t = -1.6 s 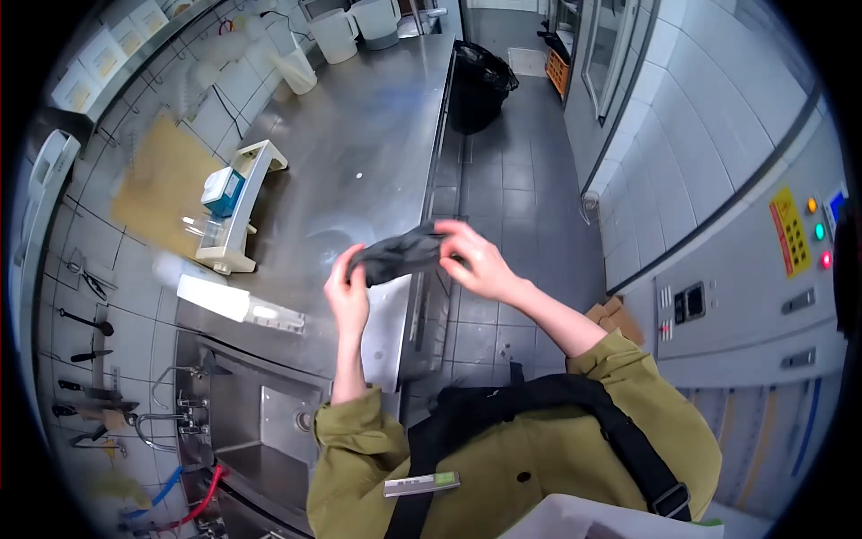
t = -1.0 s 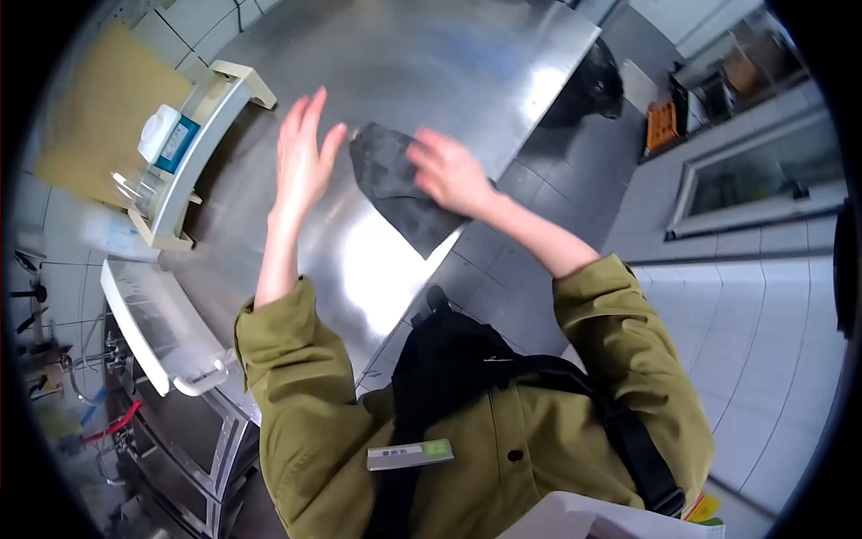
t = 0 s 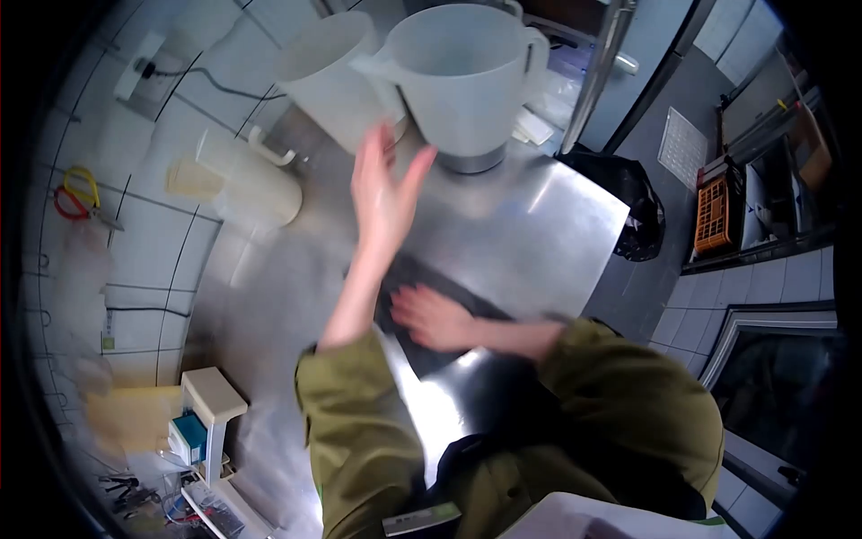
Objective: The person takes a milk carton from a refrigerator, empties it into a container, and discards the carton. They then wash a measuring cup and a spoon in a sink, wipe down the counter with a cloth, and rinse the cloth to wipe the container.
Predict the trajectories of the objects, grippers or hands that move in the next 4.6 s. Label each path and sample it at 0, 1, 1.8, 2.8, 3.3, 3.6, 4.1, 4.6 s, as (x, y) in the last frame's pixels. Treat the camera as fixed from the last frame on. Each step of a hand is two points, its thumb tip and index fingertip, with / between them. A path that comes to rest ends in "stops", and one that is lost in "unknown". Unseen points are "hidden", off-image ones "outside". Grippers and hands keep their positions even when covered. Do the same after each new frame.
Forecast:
large dark grey cloth: (431, 313) (433, 231) (521, 204) (400, 465) (381, 418) (310, 323) (260, 404) (253, 453)
translucent pitcher with brown liquid: (461, 84) (296, 240) (320, 174) (326, 168) stops
left hand: (426, 164)/(389, 135) (274, 322)/(239, 314) (280, 225)/(258, 221) outside outside outside outside outside
right hand: (416, 328)/(400, 305) (428, 241)/(409, 222) (497, 204)/(506, 175) (412, 499)/(392, 478) (372, 420)/(356, 408) (283, 319)/(290, 296) (273, 427)/(255, 411) (250, 463)/(235, 451)

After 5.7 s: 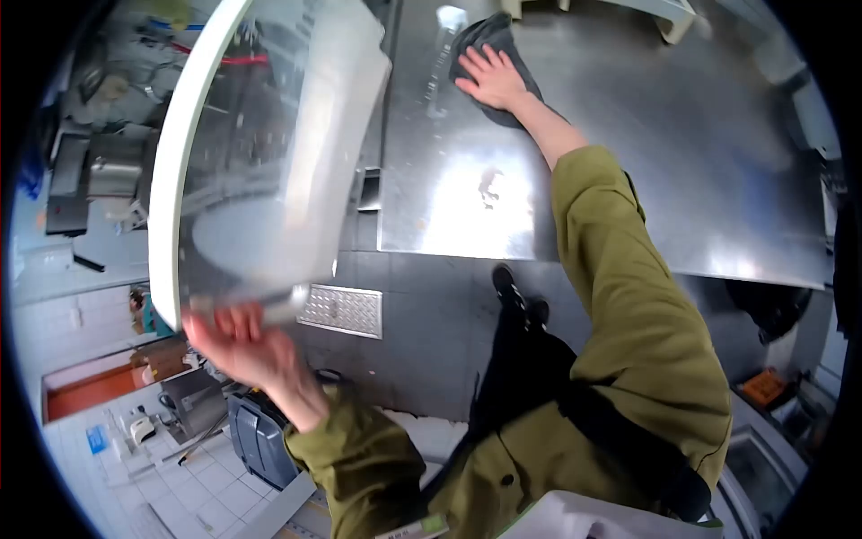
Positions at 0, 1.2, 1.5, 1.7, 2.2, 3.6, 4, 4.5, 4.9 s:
large dark grey cloth: (493, 67) (455, 205) (467, 152) (468, 83) (442, 22) (427, 15) outside (359, 98) (380, 94)
clear plastic container with white rim and handle: (263, 162) (190, 144) (188, 101) (198, 77) (223, 41) (200, 75) (202, 72) (236, 71) (248, 60)
left hand: (186, 315)/(195, 302) (125, 244)/(140, 240) (123, 205)/(134, 206) (130, 166)/(142, 173) (149, 108)/(156, 106) (135, 146)/(141, 138) (134, 146)/(141, 153) (149, 146)/(155, 137) (156, 131)/(163, 125)
right hand: (464, 84)/(467, 58) (417, 202)/(452, 190) (434, 114)/(468, 129) (440, 59)/(467, 63) (429, 3)/outside (416, 16)/(426, 3) outside (361, 108)/(358, 100) (387, 100)/(381, 84)

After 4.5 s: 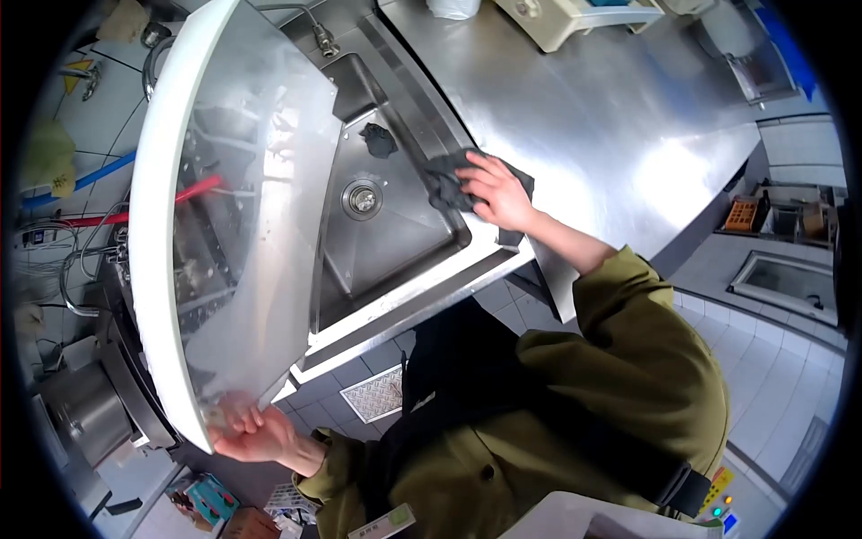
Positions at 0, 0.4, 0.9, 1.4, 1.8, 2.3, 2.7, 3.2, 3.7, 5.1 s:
large dark grey cloth: (471, 189) (508, 179) (575, 84) (602, 135) (555, 222) (532, 81) (486, 138) (568, 341) (584, 343) (340, 31)
clear plastic container with white rim and handle: (232, 216) (253, 188) (403, 74) (458, 78) (450, 74) (366, 56) (319, 75) (477, 109) (557, 123) (590, 100)
left hand: (205, 430)/(199, 409) (204, 404)/(205, 385) (344, 208)/(365, 224) (439, 170)/(454, 185) (438, 181)/(447, 201) (298, 278)/(333, 267) (270, 311)/(303, 293) (462, 236)/(468, 248) (576, 216)/(567, 218) (337, 76)/(342, 72)
right hand: (482, 200)/(472, 191) (516, 183)/(504, 166) (571, 88)/(566, 72) (599, 140)/(603, 125) (549, 234)/(541, 222) (507, 83)/(525, 65) (456, 152)/(452, 135) (581, 359)/(580, 353) (607, 359)/(607, 346) (347, 58)/(343, 47)

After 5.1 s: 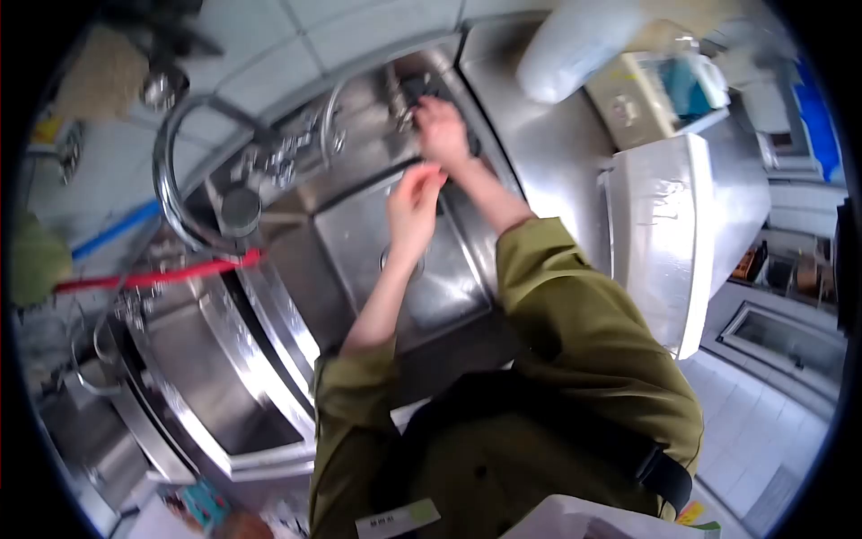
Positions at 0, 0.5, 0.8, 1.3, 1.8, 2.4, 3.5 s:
large dark grey cloth: (424, 101) (341, 250) (363, 266) (380, 314) (365, 331) (365, 331) (371, 309)
small dark grey rag: (422, 203) (422, 203) (423, 196) (348, 273) (337, 256) (347, 244) (187, 235)
left hand: (430, 182)/(433, 175) (333, 238)/(329, 237) (369, 271)/(353, 261) (379, 316)/(383, 323) (333, 296)/(337, 291) (330, 255)/(326, 247) (194, 247)/(169, 227)
right hand: (423, 132)/(419, 115) (326, 137)/(322, 111) (396, 195)/(392, 188) (340, 260)/(332, 263) (331, 251)/(319, 257) (333, 230)/(331, 244) (377, 291)/(379, 280)

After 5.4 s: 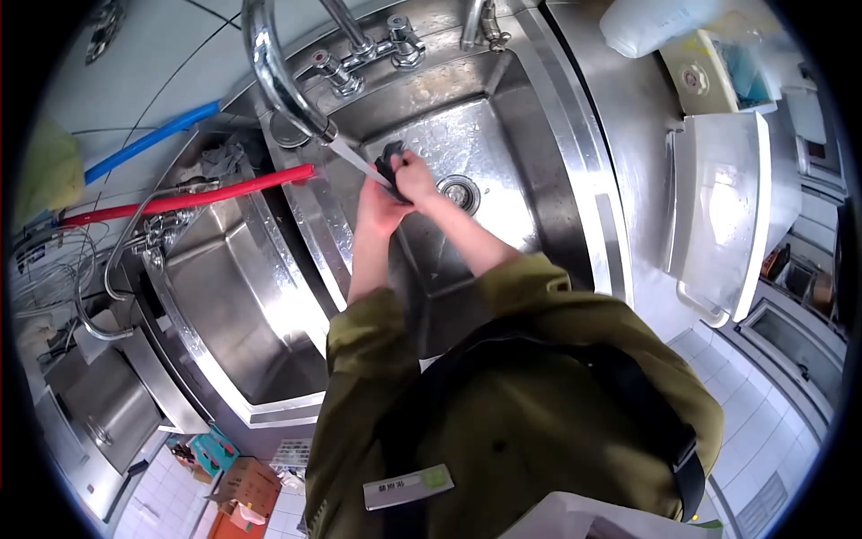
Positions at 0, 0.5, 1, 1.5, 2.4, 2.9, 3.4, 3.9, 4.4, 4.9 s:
large dark grey cloth: (392, 168) (397, 212) (396, 180) (394, 175) (399, 178) (397, 166) (401, 184) (394, 200) (386, 212) (406, 184)
left hand: (370, 170)/(394, 166) (383, 193)/(391, 193) (374, 170)/(384, 166) (374, 164)/(400, 168) (379, 178)/(397, 171) (384, 160)/(399, 166) (386, 161)/(383, 171) (364, 176)/(402, 174) (383, 189)/(403, 188) (405, 180)/(419, 171)
right hand: (396, 156)/(399, 160) (387, 172)/(393, 176) (402, 171)/(386, 178) (379, 183)/(389, 180) (380, 174)/(392, 175) (418, 178)/(427, 175) (394, 199)/(388, 156) (415, 244)/(395, 220) (378, 146)/(400, 144) (430, 36)/(441, 36)

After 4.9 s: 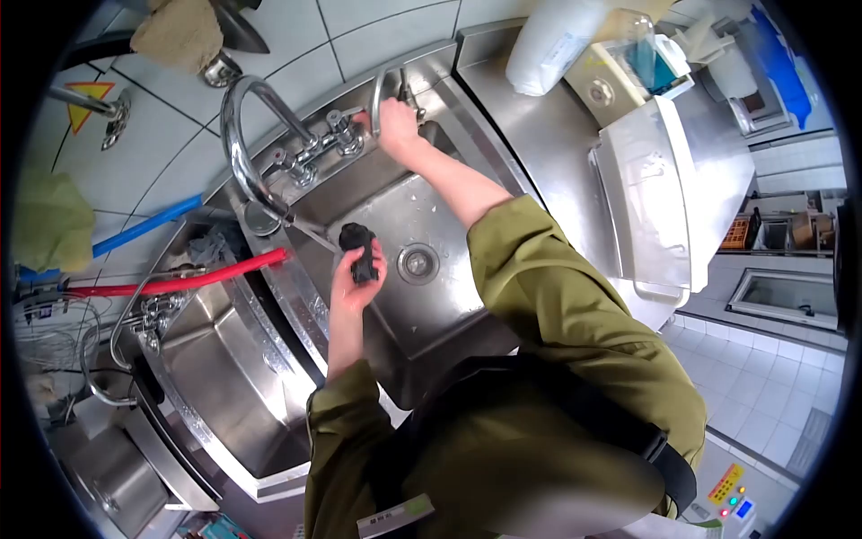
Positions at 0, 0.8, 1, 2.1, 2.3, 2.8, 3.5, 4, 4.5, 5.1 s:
large dark grey cloth: (358, 252) (364, 264) (370, 270) (417, 332) (450, 355) (674, 335) (684, 211) (594, 156) (594, 243) (643, 312)
clear plastic container with white rim and handle: (653, 195) (653, 195) (653, 195) (653, 195) (653, 195) (653, 195) (649, 224) (702, 301) (653, 424) (570, 494)
left hand: (360, 251)/(371, 242) (362, 281)/(354, 253) (359, 267)/(358, 261) (375, 305)/(372, 294) (401, 304)/(398, 296) (642, 323)/(640, 308) (635, 354)/(635, 358) (650, 494)/(644, 466) outside/(603, 519) outside
right hand: (361, 125)/(371, 122) (370, 262)/(352, 254) (369, 294)/(375, 289) (431, 321)/(435, 310) (486, 365)/(498, 356) (697, 310)/(705, 302) (672, 200)/(682, 196) (568, 138)/(592, 130) (599, 255)/(593, 255) (641, 324)/(649, 305)

